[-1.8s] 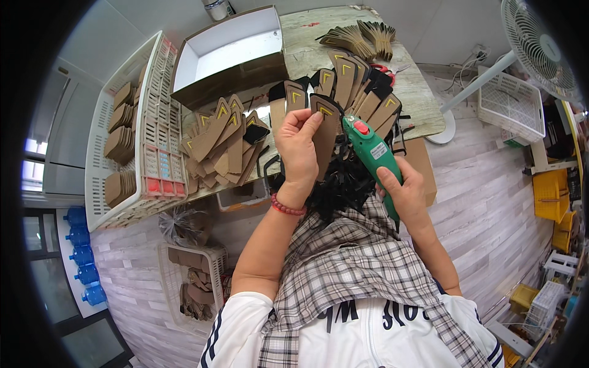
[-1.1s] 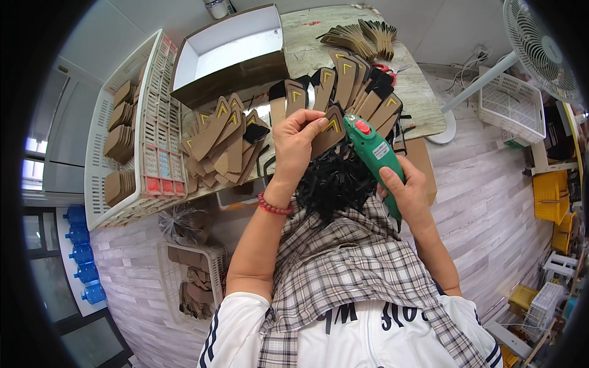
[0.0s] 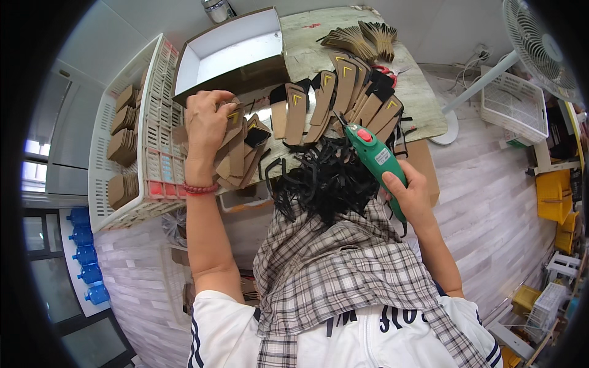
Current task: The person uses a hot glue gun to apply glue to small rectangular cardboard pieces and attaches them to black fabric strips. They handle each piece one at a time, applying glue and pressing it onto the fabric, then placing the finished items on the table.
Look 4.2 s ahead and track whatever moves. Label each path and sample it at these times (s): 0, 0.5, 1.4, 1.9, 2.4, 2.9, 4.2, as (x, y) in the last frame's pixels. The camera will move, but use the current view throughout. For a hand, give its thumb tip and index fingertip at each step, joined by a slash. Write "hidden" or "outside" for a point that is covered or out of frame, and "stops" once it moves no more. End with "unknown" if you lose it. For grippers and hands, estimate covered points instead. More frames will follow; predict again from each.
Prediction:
tan strip with yellow chevron: (295, 115) (300, 101) (326, 132) (335, 148) (318, 131) (319, 144) hidden
left hand: (241, 103)/(239, 98) (305, 107)/(293, 100) (312, 109)/(311, 112) (325, 124)/(327, 123) (312, 113)/(318, 115) (322, 127)/(324, 129) (275, 93)/(268, 92)

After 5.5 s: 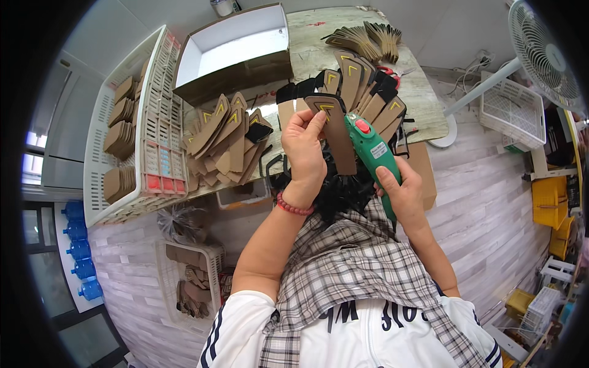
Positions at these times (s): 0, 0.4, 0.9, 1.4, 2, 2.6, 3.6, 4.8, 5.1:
tan strip with yellow chevron: (337, 132) (323, 132) (320, 133) (314, 135) (281, 120) hidden hidden hidden hidden
tan strip with yellow chevron: (285, 109) (285, 109) (285, 109) (285, 109) (285, 106) (285, 104) (338, 131) (327, 134) (331, 144)
left hand: (320, 111)/(319, 111) (316, 112)/(318, 109) (317, 117)/(320, 113) (317, 122)/(320, 118) (281, 106)/(282, 103) (292, 101)/(285, 97) (320, 108)/(321, 106) (323, 118)/(329, 118) (331, 131)/(333, 131)

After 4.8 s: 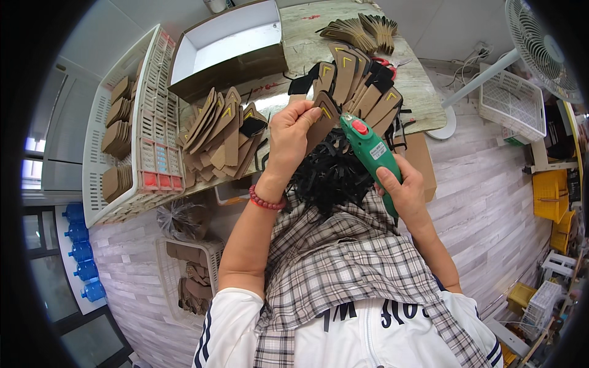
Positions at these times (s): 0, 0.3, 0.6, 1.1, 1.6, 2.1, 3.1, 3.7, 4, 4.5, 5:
tan strip with yellow chevron: (319, 124) (323, 135) (311, 133) (303, 127) (248, 109) hidden hidden hidden hidden hidden hidden
tan strip with yellow chevron: (298, 94) (298, 94) (298, 94) (298, 94) (298, 94) (300, 93) (335, 122) (330, 133) (322, 124) (323, 136) (308, 137)
left hand: (317, 110)/(323, 110) (326, 122)/(328, 123) (321, 120)/(320, 119) (317, 114)/(311, 112) (253, 101)/(251, 100) (305, 98)/(296, 92) (321, 104)/(321, 103) (325, 116)/(328, 113) (317, 112)/(323, 109) (325, 123)/(328, 124) (317, 126)/(314, 129)

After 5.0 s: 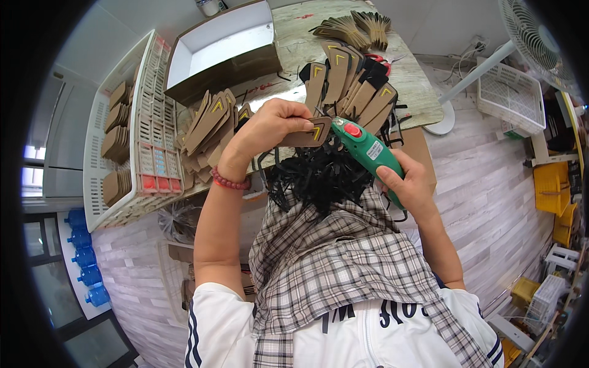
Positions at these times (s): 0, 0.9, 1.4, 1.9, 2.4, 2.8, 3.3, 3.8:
tan strip with yellow chevron: (299, 135) (313, 134) (309, 141) (306, 143) (293, 99) (297, 96) (299, 90) (304, 96)
left hand: (310, 124)/(307, 128) (314, 116)/(317, 112) (317, 120)/(321, 117) (318, 123)/(321, 122) (285, 119)/(289, 117) (313, 120)/(314, 114) (317, 120)/(314, 113) (324, 126)/(322, 120)
right hand: (379, 166)/(378, 161) (373, 166)/(373, 164) (377, 167)/(376, 162) (373, 164)/(373, 160) (378, 167)/(378, 164) (375, 181)/(379, 173) (376, 182)/(378, 174) (374, 177)/(377, 170)

